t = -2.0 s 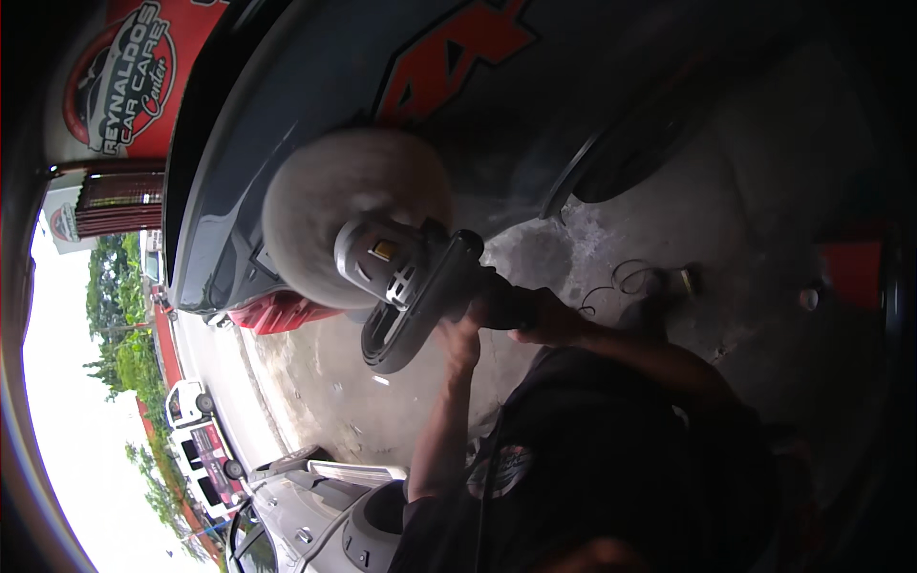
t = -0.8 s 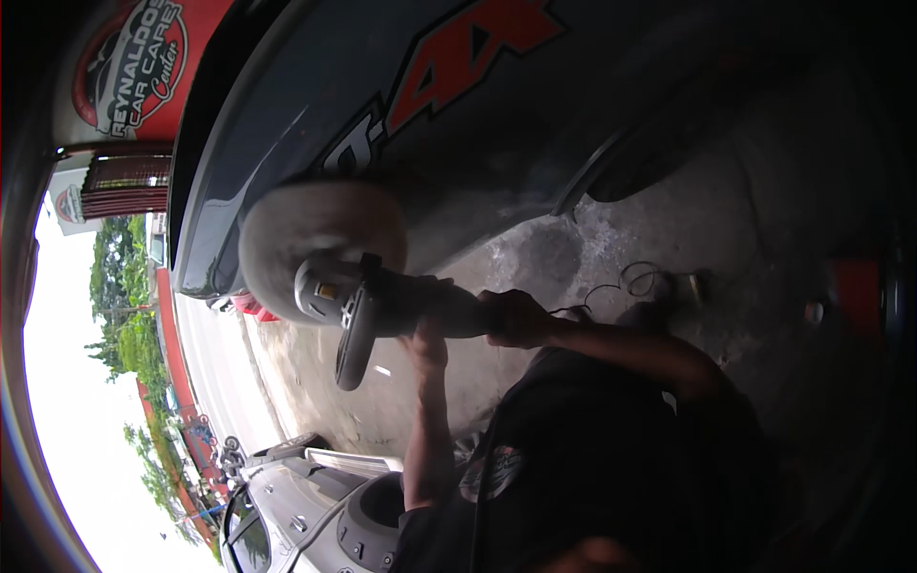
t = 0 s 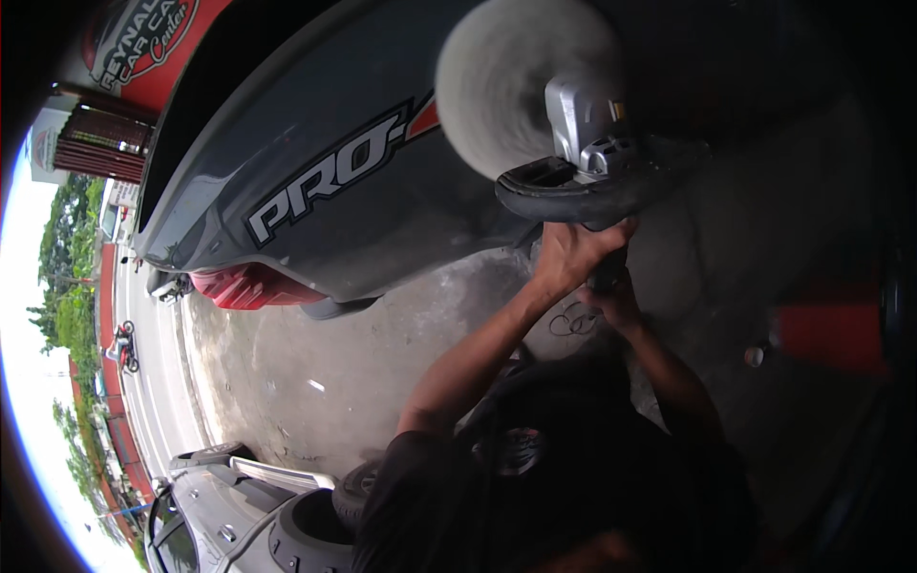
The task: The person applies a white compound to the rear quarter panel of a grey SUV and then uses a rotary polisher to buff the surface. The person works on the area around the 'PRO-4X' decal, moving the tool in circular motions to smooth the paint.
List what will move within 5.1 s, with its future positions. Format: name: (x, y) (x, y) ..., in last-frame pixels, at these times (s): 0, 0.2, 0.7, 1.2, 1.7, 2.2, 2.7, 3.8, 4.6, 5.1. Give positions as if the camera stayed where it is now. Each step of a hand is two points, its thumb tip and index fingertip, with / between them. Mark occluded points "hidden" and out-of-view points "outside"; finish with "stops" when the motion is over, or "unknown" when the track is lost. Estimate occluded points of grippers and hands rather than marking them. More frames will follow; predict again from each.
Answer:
rotary polisher with white pad: (585, 155) (579, 147) (253, 315) (317, 254) (627, 92) (247, 273) (216, 310) (779, 84) (714, 63) (803, 75)
left hand: (629, 229)/(620, 204) (610, 228)/(592, 197) (278, 332)/(284, 306) (372, 290)/(356, 253) (689, 169)/(626, 135) (285, 307)/(285, 276) (223, 322)/(246, 289) (797, 123)/(757, 93) (757, 116)/(724, 77) (812, 102)/(780, 70)
right hand: (580, 294)/(581, 277) (561, 300)/(564, 287) (370, 358)/(366, 335) (453, 353)/(449, 323) (621, 308)/(625, 288) (382, 387)/(385, 352) (348, 378)/(357, 351) (754, 196)/(747, 183) (711, 208)/(706, 191) (791, 143)/(784, 139)

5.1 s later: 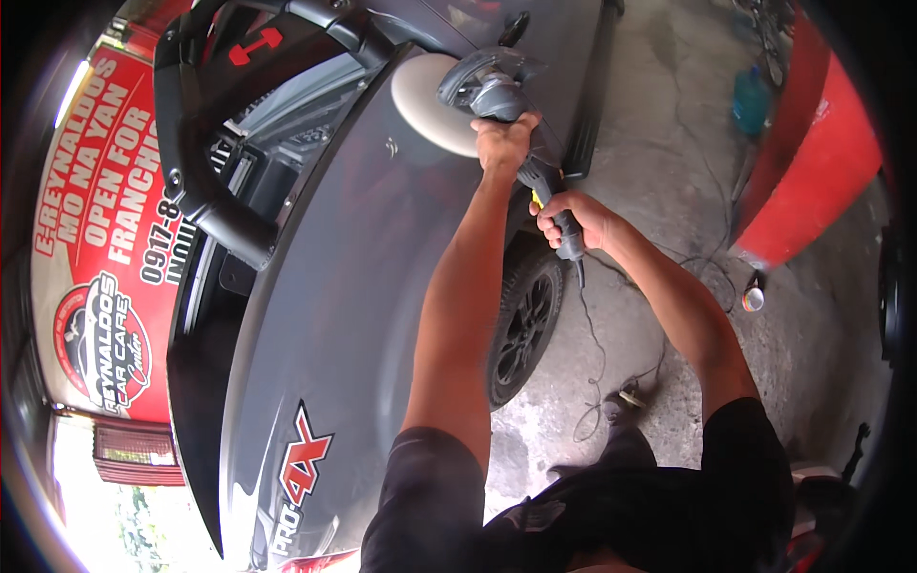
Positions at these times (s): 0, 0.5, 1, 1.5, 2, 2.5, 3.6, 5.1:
rotary polisher with white pad: (496, 106) (481, 132) (486, 131) (432, 196) (326, 482) (329, 527) (583, 305) (670, 217)
left hand: (534, 115)/(488, 126) (524, 139)/(477, 143) (530, 136)/(482, 141) (491, 197)/(447, 208) (358, 497)/(356, 455) (373, 567)/(357, 504) (681, 323)/(644, 273) (658, 212)/(655, 208)
right hand: (544, 215)/(539, 215) (556, 243)/(546, 233) (546, 244)/(539, 236) (543, 311)/(535, 297) (451, 500)/(420, 465) (446, 539)/(429, 512) (674, 334)/(648, 298) (673, 142)/(645, 163)

